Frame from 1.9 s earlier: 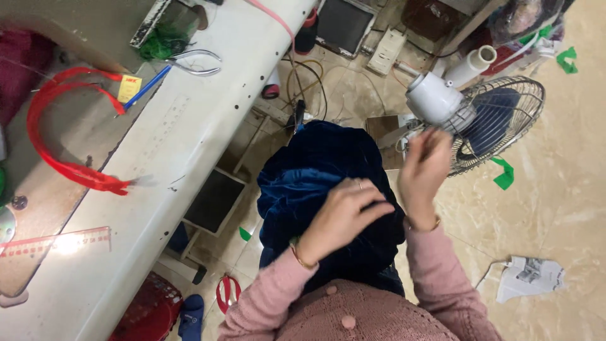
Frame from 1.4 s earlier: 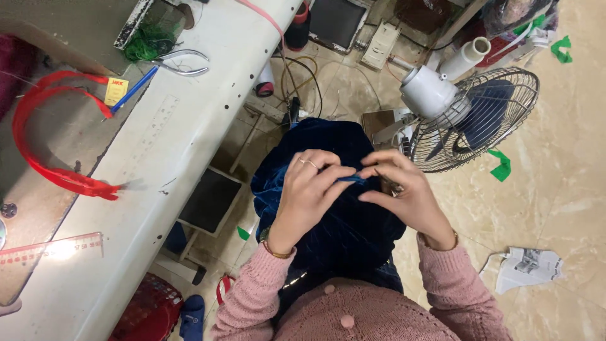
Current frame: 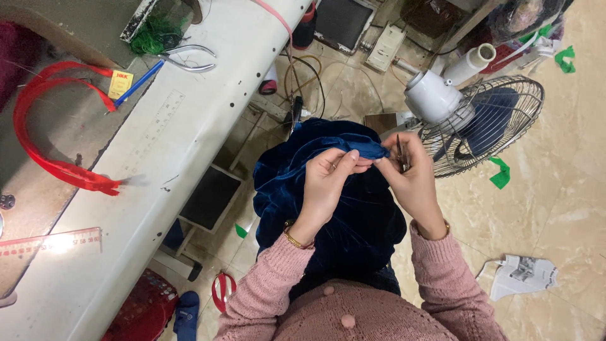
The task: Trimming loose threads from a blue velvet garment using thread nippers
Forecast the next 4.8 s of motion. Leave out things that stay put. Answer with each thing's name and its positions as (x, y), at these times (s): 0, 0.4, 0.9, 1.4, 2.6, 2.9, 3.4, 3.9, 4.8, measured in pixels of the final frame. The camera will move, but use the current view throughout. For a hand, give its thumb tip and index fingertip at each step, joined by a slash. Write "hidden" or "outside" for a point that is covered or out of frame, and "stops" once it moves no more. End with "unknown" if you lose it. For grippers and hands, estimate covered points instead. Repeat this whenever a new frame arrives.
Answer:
metal thread nippers: (401, 156) (379, 172) (375, 169) (376, 169) (380, 170) (374, 169) (373, 169) (373, 171) (403, 157)
left hand: (358, 153)/(364, 158) (358, 155)/(361, 154) (355, 158)/(360, 159) (355, 159)/(359, 162) (353, 157)/(358, 159) (353, 157)/(355, 156) (352, 157)/(350, 157) (353, 159)/(350, 162) (358, 160)/(356, 162)
right hand: (378, 157)/(389, 144) (379, 175)/(364, 147) (371, 173)/(362, 141) (372, 173)/(365, 142) (377, 170)/(368, 140) (371, 170)/(362, 141) (369, 173)/(361, 144) (370, 175)/(361, 147) (384, 163)/(377, 145)

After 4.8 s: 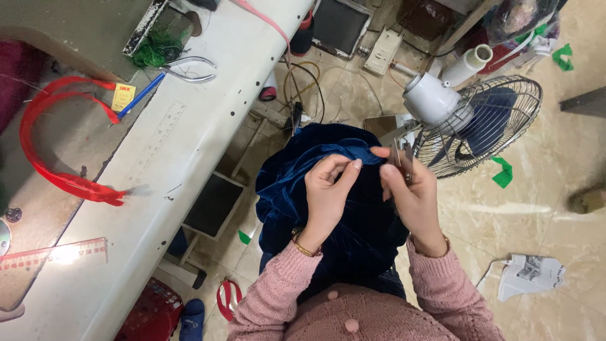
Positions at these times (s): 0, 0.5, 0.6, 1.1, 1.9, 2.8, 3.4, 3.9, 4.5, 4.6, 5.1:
blue velvet garment: (334, 202) (333, 201) (332, 201) (334, 203) (361, 209) (353, 215) (352, 213) (341, 210) (336, 202) stops
metal thread nippers: (402, 159) (410, 156) (414, 154) (416, 162) (421, 175) (400, 193) (418, 175) (404, 153) (392, 151) (382, 147) (396, 143)
left hand: (358, 164)/(357, 166) (363, 165)/(359, 168) (367, 165)/(362, 167) (378, 171)/(381, 167) (388, 172)/(389, 171) (376, 194)/(372, 190) (392, 186)/(390, 178) (381, 177)/(375, 167) (345, 161)/(351, 133) (344, 169)/(346, 140) (340, 150)/(343, 142)
right hand: (384, 166)/(376, 149) (385, 150)/(388, 151) (392, 148)/(394, 152) (389, 161)/(391, 163) (400, 169)/(403, 169) (384, 178)/(380, 190) (405, 166)/(406, 174) (385, 142)/(386, 152) (368, 159)/(363, 131) (360, 154)/(354, 131) (368, 149)/(369, 137)

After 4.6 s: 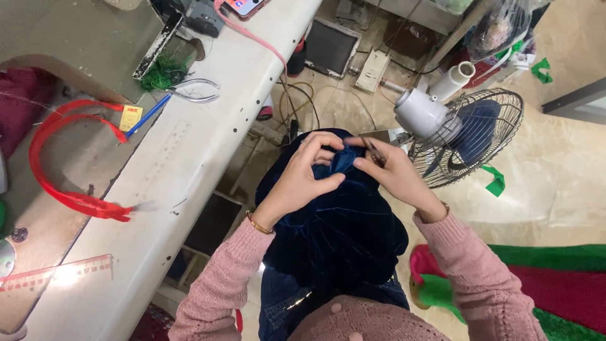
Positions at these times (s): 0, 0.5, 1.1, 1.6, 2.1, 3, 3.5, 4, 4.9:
blue velvet garment: (333, 207) (332, 207) (326, 210) (325, 215) (325, 211) stops
metal thread nippers: (375, 154) (388, 150) (375, 149) (393, 165) (377, 150) (355, 170) (354, 170) (370, 169) (363, 176)
left hand: (341, 176)/(340, 149) (336, 158)/(338, 151) (334, 161)/(336, 158) (334, 188)/(331, 188) (336, 170)/(337, 160) (323, 158)/(334, 157) (326, 160)/(334, 157) (321, 157)/(330, 159) (327, 170)/(321, 164)
right hand: (355, 162)/(348, 141) (362, 157)/(362, 146) (349, 160)/(351, 156) (359, 183)/(362, 164) (347, 166)/(347, 149) (352, 176)/(343, 173) (351, 176)/(342, 173) (360, 171)/(355, 158) (341, 174)/(343, 176)

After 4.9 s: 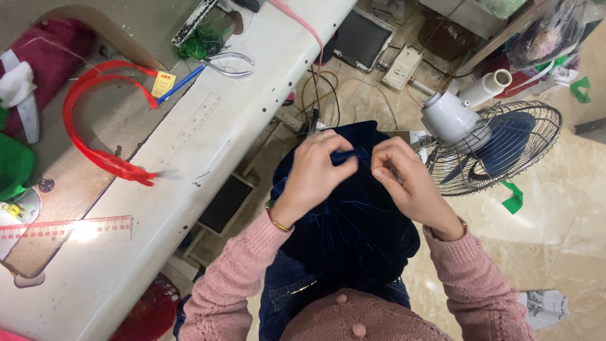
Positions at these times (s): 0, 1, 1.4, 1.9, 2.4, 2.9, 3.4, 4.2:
blue velvet garment: (346, 203) (346, 199) (343, 202) (349, 208) (311, 239) (348, 225) (352, 205) (348, 202)
metal thread nippers: (396, 172) (401, 156) (405, 156) (407, 161) (409, 166) (411, 172) (430, 156) (417, 165)
left hand: (357, 162)/(351, 154) (351, 153)/(353, 147) (363, 166)/(369, 166) (361, 207)/(362, 200) (142, 296)/(162, 309) (389, 181)/(395, 172) (376, 141)/(379, 140) (385, 178)/(385, 182)
right hand: (373, 167)/(375, 170) (370, 149)/(375, 148) (384, 149)/(384, 153) (411, 180)/(388, 175) (387, 256)/(388, 254) (392, 189)/(380, 176) (406, 145)/(413, 142) (397, 148)/(393, 150)

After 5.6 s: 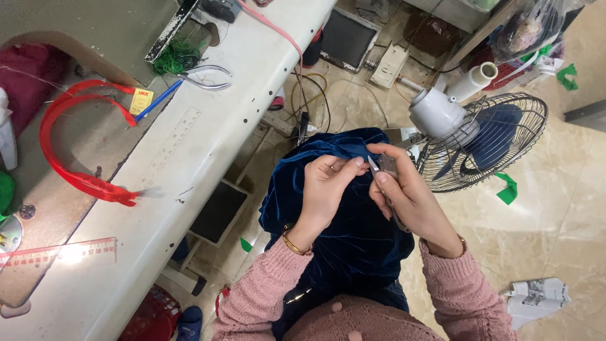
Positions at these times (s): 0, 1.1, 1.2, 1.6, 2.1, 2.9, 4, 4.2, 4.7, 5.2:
blue velvet garment: (337, 207) (337, 207) (336, 206) (335, 207) (336, 209) (337, 209) (382, 223) (381, 221) (369, 219) (379, 218)
metal thread nippers: (383, 170) (395, 160) (394, 161) (396, 173) (400, 164) (393, 153) (442, 179) (441, 174) (434, 163) (438, 166)
left hand: (363, 161)/(363, 151) (363, 163)/(362, 161) (360, 160)/(359, 162) (352, 155)/(355, 157) (341, 158)/(346, 158) (356, 161)/(349, 139) (401, 175)/(400, 167) (397, 170)/(394, 168) (395, 157)/(392, 156) (393, 162)/(391, 162)
right hand: (382, 173)/(370, 147) (367, 157)/(373, 154) (365, 157)/(371, 156) (375, 154)/(378, 159) (385, 154)/(391, 161) (364, 158)/(363, 151) (416, 177)/(411, 169) (412, 173)/(413, 169) (409, 160)/(410, 155) (414, 159)/(412, 159)

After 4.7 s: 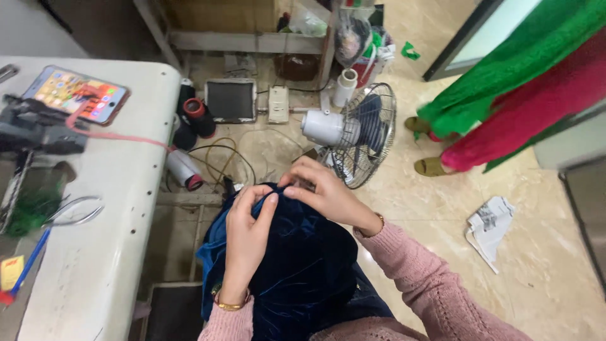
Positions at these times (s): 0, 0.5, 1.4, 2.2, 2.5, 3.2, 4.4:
blue velvet garment: (281, 258) (287, 253) (269, 260) (267, 257) (266, 257) (291, 265) (294, 262)
metal thread nippers: (305, 184) (309, 184) (282, 177) (278, 200) (278, 200) (281, 191) (298, 200)
left hand: (274, 195)/(274, 194) (274, 200)/(274, 200) (261, 197)/(262, 186) (252, 191)/(264, 182) (251, 192)/(262, 183) (269, 201)/(267, 195) (258, 206)/(253, 206)
right hand: (284, 192)/(285, 187) (286, 190)/(288, 189) (275, 184)/(269, 162) (278, 202)/(265, 186) (277, 202)/(265, 186) (278, 198)/(271, 188) (276, 203)/(274, 196)

